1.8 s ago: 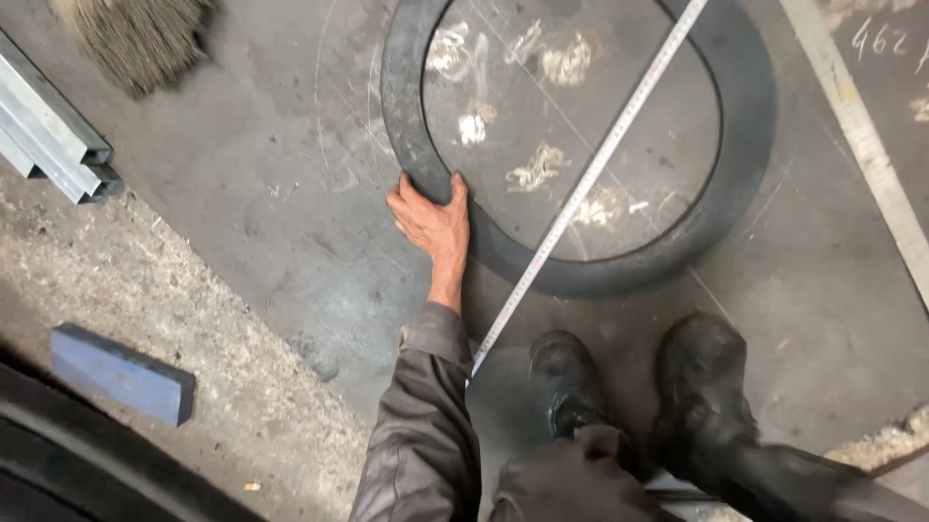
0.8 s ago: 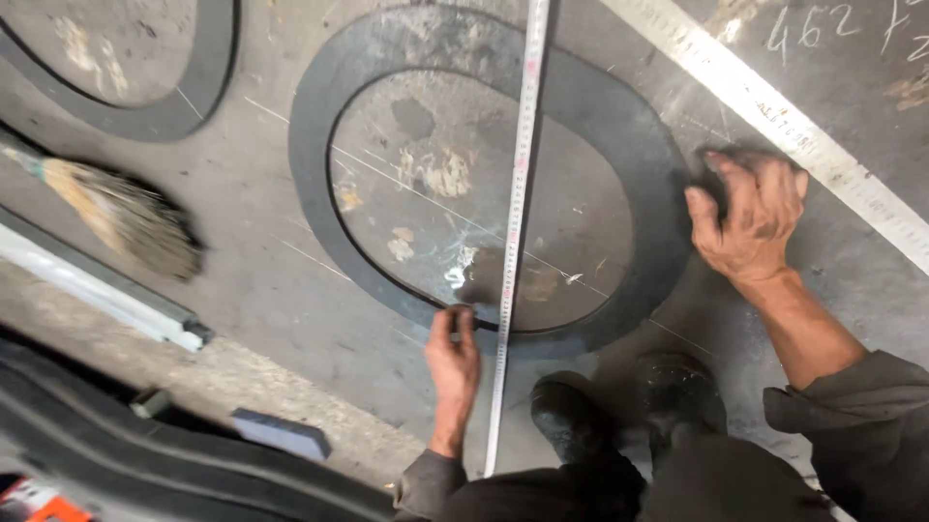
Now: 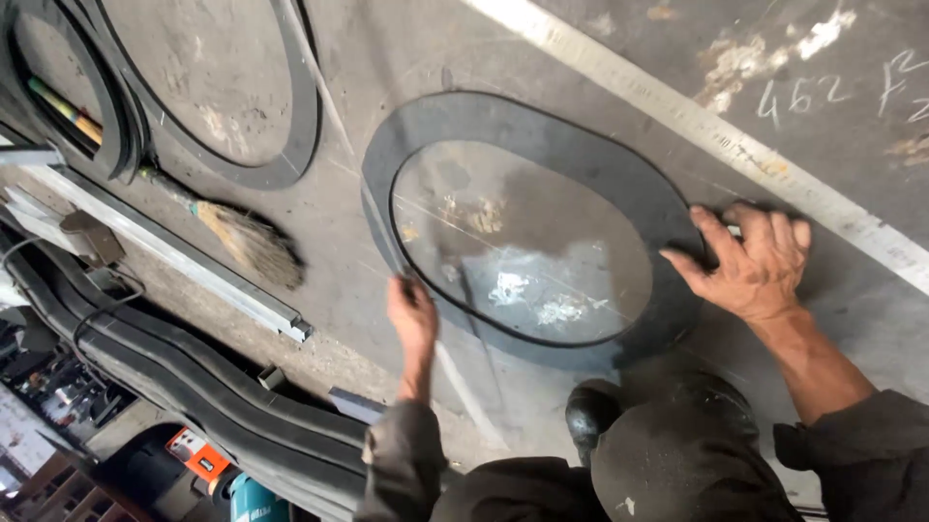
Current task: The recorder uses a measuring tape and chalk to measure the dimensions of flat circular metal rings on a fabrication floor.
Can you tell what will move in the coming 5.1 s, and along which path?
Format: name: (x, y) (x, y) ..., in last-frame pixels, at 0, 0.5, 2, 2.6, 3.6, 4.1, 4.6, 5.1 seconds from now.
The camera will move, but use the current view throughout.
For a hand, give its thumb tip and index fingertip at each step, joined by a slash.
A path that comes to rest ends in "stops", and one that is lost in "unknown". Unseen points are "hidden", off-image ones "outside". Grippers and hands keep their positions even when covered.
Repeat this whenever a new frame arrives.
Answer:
dark oval flat metal ring: (528, 235) (514, 242) stops
white measuring tape strip: (392, 246) (339, 236) (329, 228) (327, 225) (325, 224) (329, 228) stops
small white chalk piece: (733, 229) (720, 238) (720, 254) stops
left hand: (420, 284)/(415, 280) (377, 249)/(345, 246) (378, 246)/(343, 242) (376, 248)/(339, 245) stops
right hand: (667, 257)/(695, 216) (657, 265)/(683, 221) (656, 282)/(678, 229) (650, 279)/(672, 225) (652, 276)/(671, 229) (651, 280)/(670, 237) stops

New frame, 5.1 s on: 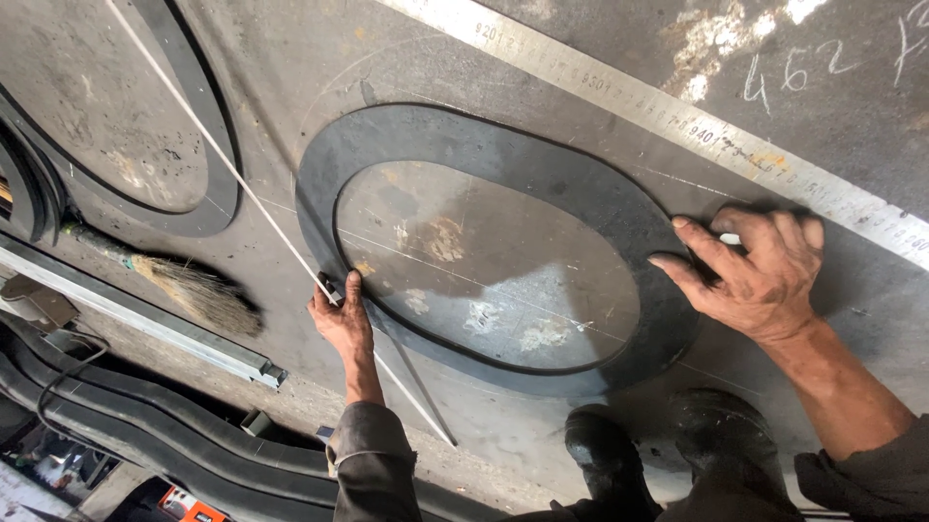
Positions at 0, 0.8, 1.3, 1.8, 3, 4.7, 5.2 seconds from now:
dark oval flat metal ring: (492, 254) (485, 225) (461, 229) stops
white measuring tape strip: (302, 261) (317, 240) (333, 250) (370, 331) (578, 336) (648, 332) (641, 334)
small white chalk piece: (729, 238) (722, 211) hidden hidden hidden hidden hidden
left hand: (356, 273)/(323, 274) (364, 259)/(321, 258) (361, 257)/(333, 251) (396, 342)/(388, 331) (563, 363)/(568, 358) (623, 358)/(616, 356) (621, 355)/(615, 352)
right hand: (657, 269)/(676, 222) (651, 236)/(679, 195) (669, 224)/(689, 188) unknown

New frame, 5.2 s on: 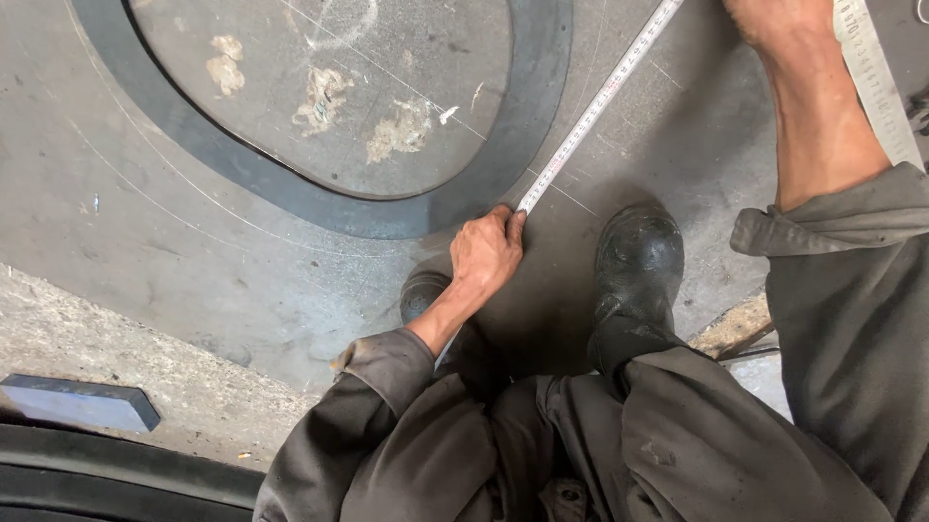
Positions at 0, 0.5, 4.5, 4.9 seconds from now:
white measuring tape strip: (540, 186) (536, 183) (479, 152) (275, 136)
long steel ruler: hidden (858, 63) hidden outside
left hand: (522, 214)/(510, 227) (519, 211)/(507, 226) (449, 190)/(445, 202) (284, 191)/(302, 203)

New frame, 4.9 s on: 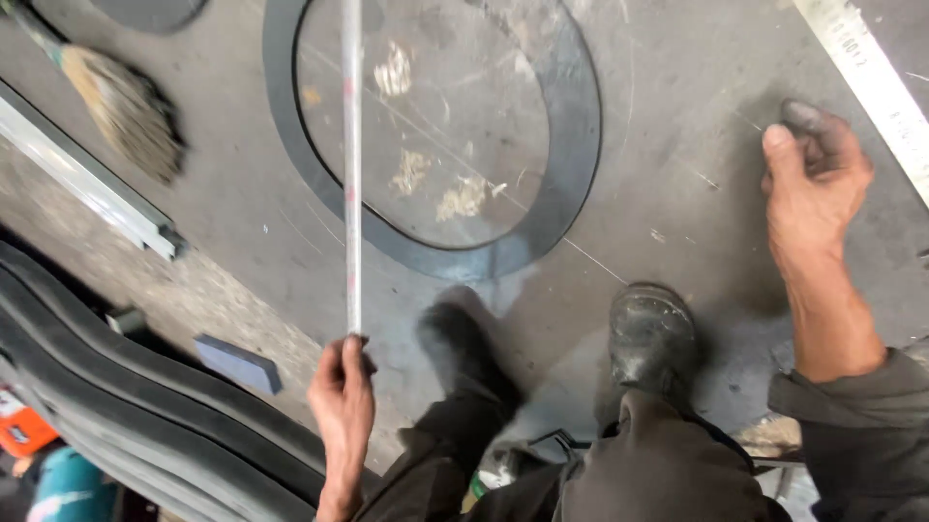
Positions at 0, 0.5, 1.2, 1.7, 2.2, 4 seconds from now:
dark oval flat metal ring: (430, 96) (430, 96) (430, 96) (469, 130) (464, 125) (543, 89)
white measuring tape strip: (354, 297) (268, 246) (218, 217) (253, 171) (269, 169) (335, 80)
left hand: (348, 337)/(363, 338) (285, 273)/(294, 287) (251, 230)/(254, 259) (307, 188)/(281, 199) (319, 193)/(306, 207) (371, 105)/(328, 94)
right hand: (775, 135)/(789, 118) (688, 131)/(717, 96) (639, 139)/(677, 99) (634, 158)/(661, 117) (631, 155)/(660, 107) (720, 155)/(720, 160)

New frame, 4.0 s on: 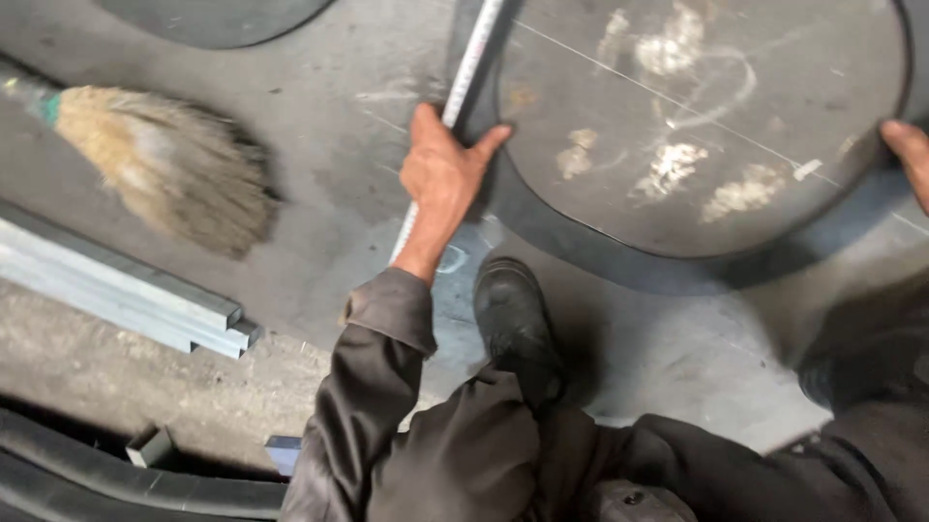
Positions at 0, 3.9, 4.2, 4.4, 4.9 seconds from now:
dark oval flat metal ring: (704, 80) outside stops
white measuring tape strip: (456, 101) (428, 68) (559, 95) (554, 110) (632, 11)
left hand: (509, 127)/(443, 119) (418, 104)/(423, 109) (522, 115)/(515, 113) (538, 107)/(530, 99) (615, 14)/(608, 3)

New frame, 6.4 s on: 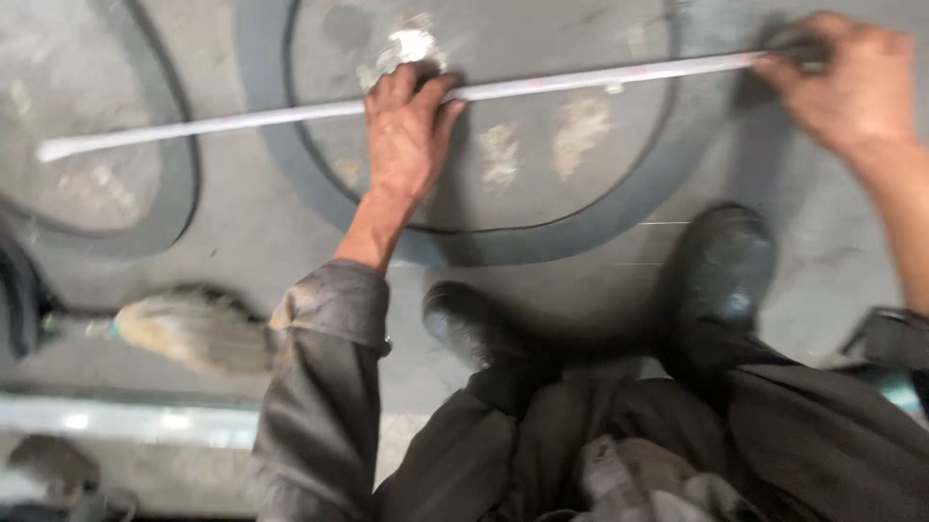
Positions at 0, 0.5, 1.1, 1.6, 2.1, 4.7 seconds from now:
white measuring tape strip: (421, 99) (323, 113) (315, 124) (355, 137) (350, 139) hidden
left hand: (461, 103)/(451, 76) (271, 140)/(248, 125) (270, 139)/(265, 125) (285, 150)/(279, 145) (287, 148)/(280, 146) unknown

